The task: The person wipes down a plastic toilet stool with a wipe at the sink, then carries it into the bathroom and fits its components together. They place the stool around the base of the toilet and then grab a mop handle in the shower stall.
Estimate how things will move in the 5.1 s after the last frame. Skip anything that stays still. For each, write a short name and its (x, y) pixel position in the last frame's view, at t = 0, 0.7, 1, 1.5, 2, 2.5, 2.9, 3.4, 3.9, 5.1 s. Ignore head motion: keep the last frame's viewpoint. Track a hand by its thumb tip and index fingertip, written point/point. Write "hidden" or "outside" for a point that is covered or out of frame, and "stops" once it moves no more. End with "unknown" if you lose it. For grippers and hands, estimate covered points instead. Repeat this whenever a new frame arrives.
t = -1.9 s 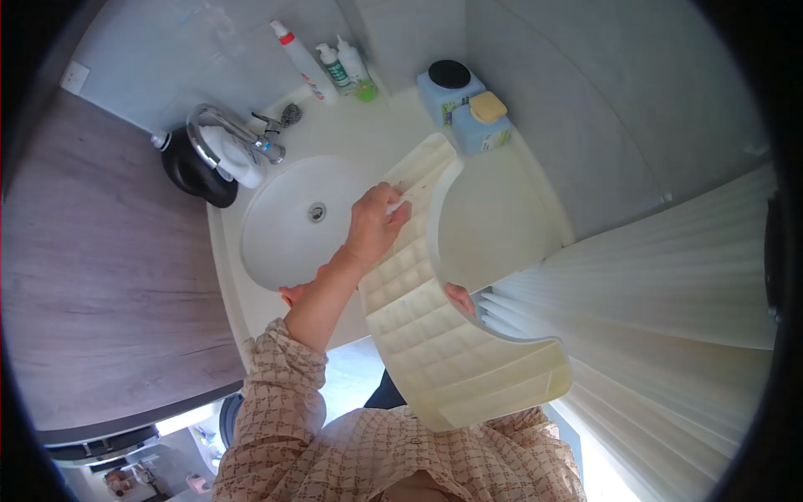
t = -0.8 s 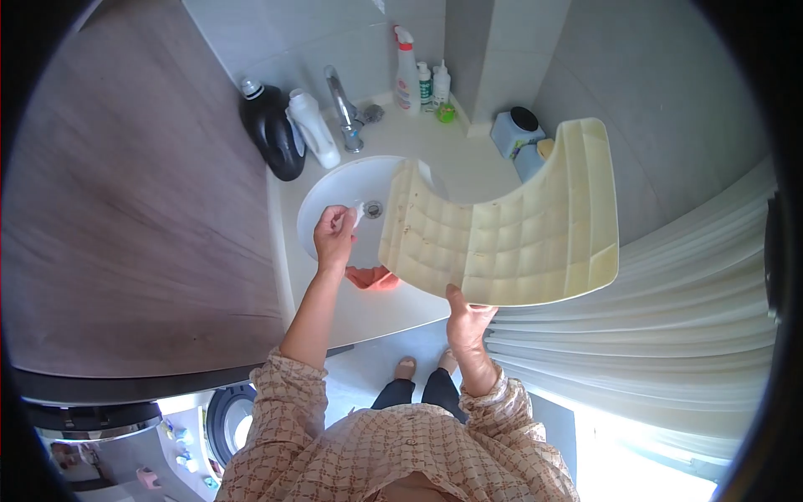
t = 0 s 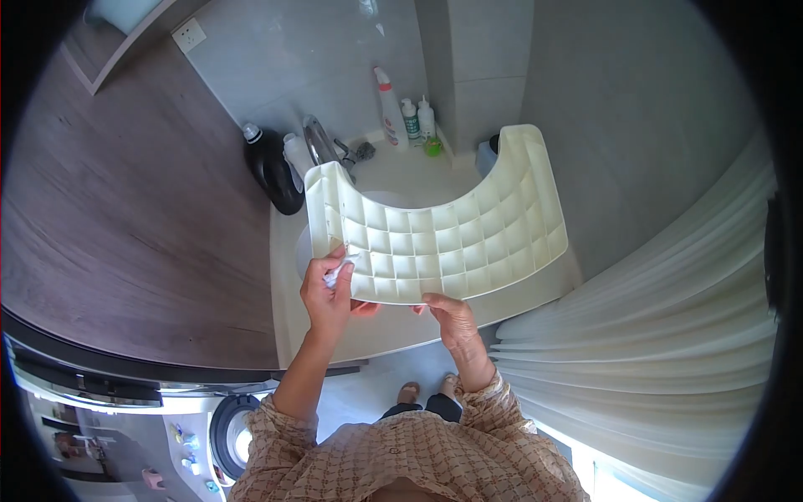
cream curved plastic stool panel: (445, 251) (476, 236) (471, 239) (444, 212) (424, 202) (432, 204) (434, 211) (436, 213) (424, 197) (417, 198)
white wipe: (338, 270) (361, 263) (378, 277) (404, 277) hidden hidden hidden (394, 247) hidden hidden
left hand: (348, 264)/(339, 265) (354, 254)/(360, 257) (382, 275)/(380, 269) (409, 283)/(410, 277) (407, 285)/(407, 276) (411, 284)/(414, 273) (410, 285)/(410, 278) (398, 246)/(396, 240) (410, 263)/(410, 256) (414, 286)/(413, 276)
right hand: (426, 300)/(424, 291) (434, 291)/(444, 272) (445, 283)/(448, 272) (430, 264)/(436, 248) (411, 261)/(416, 247) (414, 275)/(425, 251) (416, 267)/(426, 248) (422, 262)/(435, 246) (415, 257)/(426, 244) (414, 256)/(426, 239)

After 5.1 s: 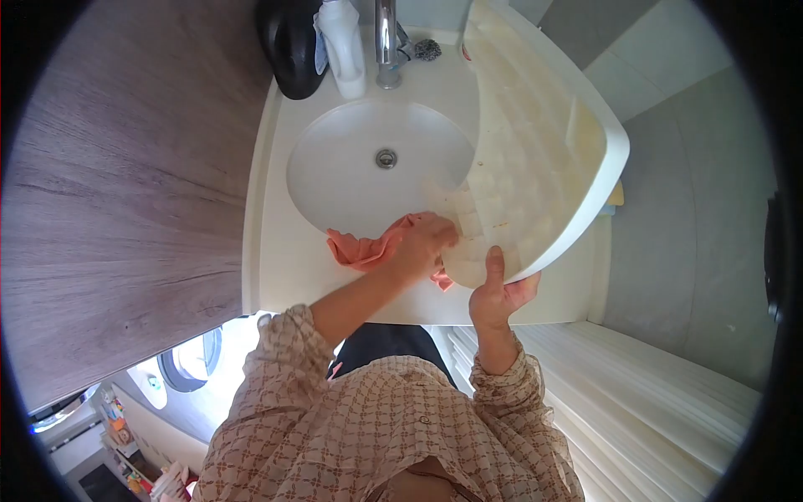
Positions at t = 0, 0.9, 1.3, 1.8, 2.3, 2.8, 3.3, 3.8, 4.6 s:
cream curved plastic stool panel: (529, 169) (546, 193) (534, 181) (540, 176) (525, 159) (542, 175) (544, 179) (539, 181) (541, 186)
white wipe: hidden hidden hidden hidden (427, 241) (426, 230) (426, 219) (425, 208) (429, 207)
left hand: (448, 252)/(454, 243) (425, 228)/(431, 217) (434, 227)/(447, 212) (433, 228)/(445, 217) (435, 238)/(440, 231) (432, 242)/(443, 229) (425, 243)/(434, 237) (424, 218)/(432, 209) (431, 212)/(439, 203)
right hand: (494, 250)/(516, 232) (516, 253)/(534, 237) (507, 250)/(529, 233) (492, 248)/(502, 236) (485, 250)/(494, 235) (482, 261)/(490, 245) (482, 263)/(492, 248) (482, 270)/(489, 256) (481, 270)/(485, 259)

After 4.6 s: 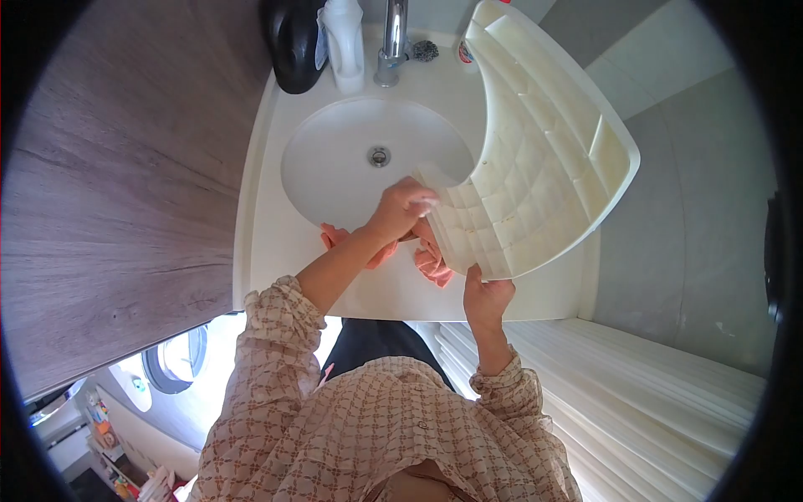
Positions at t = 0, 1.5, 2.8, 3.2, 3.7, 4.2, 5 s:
left hand: (427, 206)/(436, 198) (438, 248)/(455, 240) (429, 225)/(438, 213) (426, 246)/(438, 234) (423, 245)/(429, 235) (420, 240)/(428, 238) (414, 233)/(423, 227)

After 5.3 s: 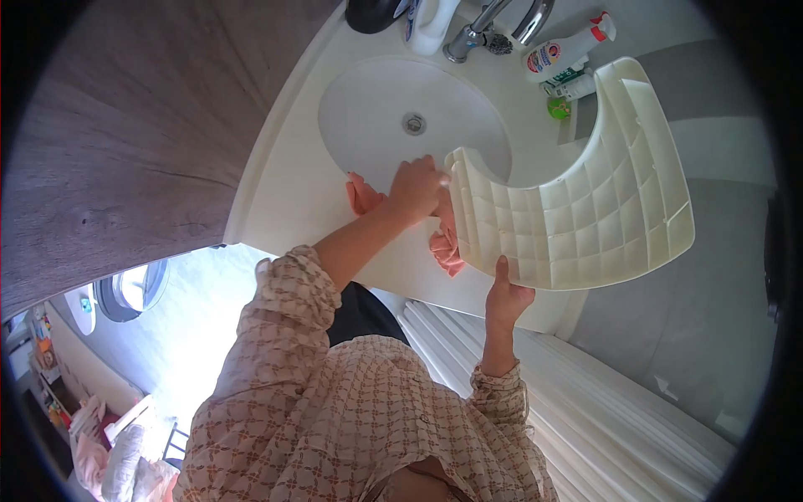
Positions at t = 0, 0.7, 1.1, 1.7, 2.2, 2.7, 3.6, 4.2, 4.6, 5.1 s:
cream curved plastic stool panel: (592, 216) (591, 216) (589, 218) (592, 212) (603, 240) (601, 252) (593, 257) (591, 254) (600, 252) (603, 254)
white wipe: (444, 177) (474, 179) (494, 181) hidden hidden hidden (482, 248) (479, 246) (459, 231) (480, 236)
left hand: (439, 190)/(452, 186) (450, 170)/(463, 169) (485, 183)/(502, 183) (486, 250)/(508, 242) (492, 261)/(502, 246) (489, 250)/(482, 243) (484, 254)/(477, 245) (483, 253)/(476, 226) (466, 242)/(460, 220) (479, 252)/(483, 238)
right hand: (503, 259)/(514, 248) (504, 257)/(511, 249) (504, 260)/(511, 252) (507, 262)/(531, 247) (552, 270)/(556, 262) (527, 289)/(533, 274) (517, 294)/(522, 282) (521, 295)/(527, 282) (531, 291)/(534, 279) (533, 287)/(535, 277)

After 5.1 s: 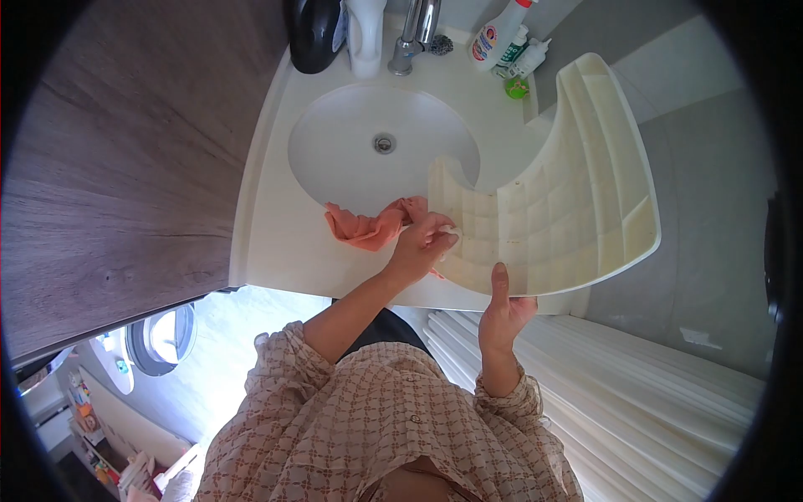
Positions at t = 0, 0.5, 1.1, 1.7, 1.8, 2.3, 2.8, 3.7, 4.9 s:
cream curved plastic stool panel: (567, 213) (566, 211) (567, 214) (563, 212) (563, 212) (567, 212) (566, 210) (559, 200) (545, 176)
white wipe: (449, 231) (431, 236) (417, 262) hidden hidden hidden hidden hidden (505, 139)
left hand: (452, 246)/(452, 232) (449, 247)/(439, 228) (427, 255)/(420, 250) (448, 251)/(450, 241) (452, 253)/(461, 244) (451, 253)/(461, 247) (449, 239)/(453, 228) (464, 232)/(476, 225) (501, 164)/(502, 150)
right hand: (500, 266)/(503, 256) (501, 265)/(507, 252) (501, 266)/(506, 255) (499, 265)/(505, 252) (500, 265)/(504, 252) (498, 267)/(503, 256) (499, 264)/(504, 254) (496, 261)/(503, 248) (489, 248)/(502, 231)

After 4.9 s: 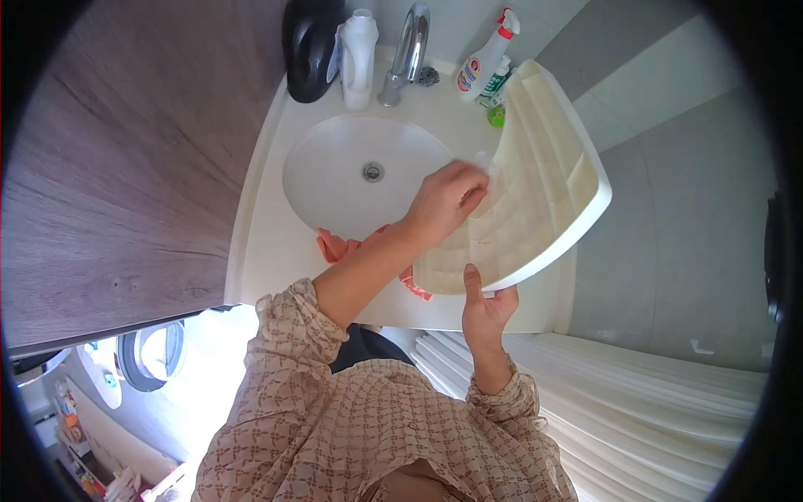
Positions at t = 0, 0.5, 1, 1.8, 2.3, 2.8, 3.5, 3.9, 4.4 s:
cream curved plastic stool panel: (521, 201) (526, 216) (516, 212) (511, 217) (512, 211) (545, 248) (522, 230) (491, 205) (489, 201)
white wipe: (483, 168) (483, 184) (475, 182) (489, 161) (490, 164) (497, 180) (416, 163) (446, 206) (450, 197)
left hand: (480, 192)/(480, 179) (477, 201)/(473, 187) (474, 198)/(468, 185) (487, 177)/(482, 162) (485, 178)/(479, 168) (487, 193)/(487, 182) (417, 171)/(418, 154) (449, 217)/(445, 198) (457, 200)/(447, 205)
right hand: (469, 269)/(481, 253) (524, 250)/(554, 223) (516, 251)/(548, 220) (503, 260)/(536, 226) (501, 267)/(535, 231) (521, 305)/(542, 277) (519, 280)/(524, 266) (505, 242)/(525, 218) (509, 229)/(532, 200)

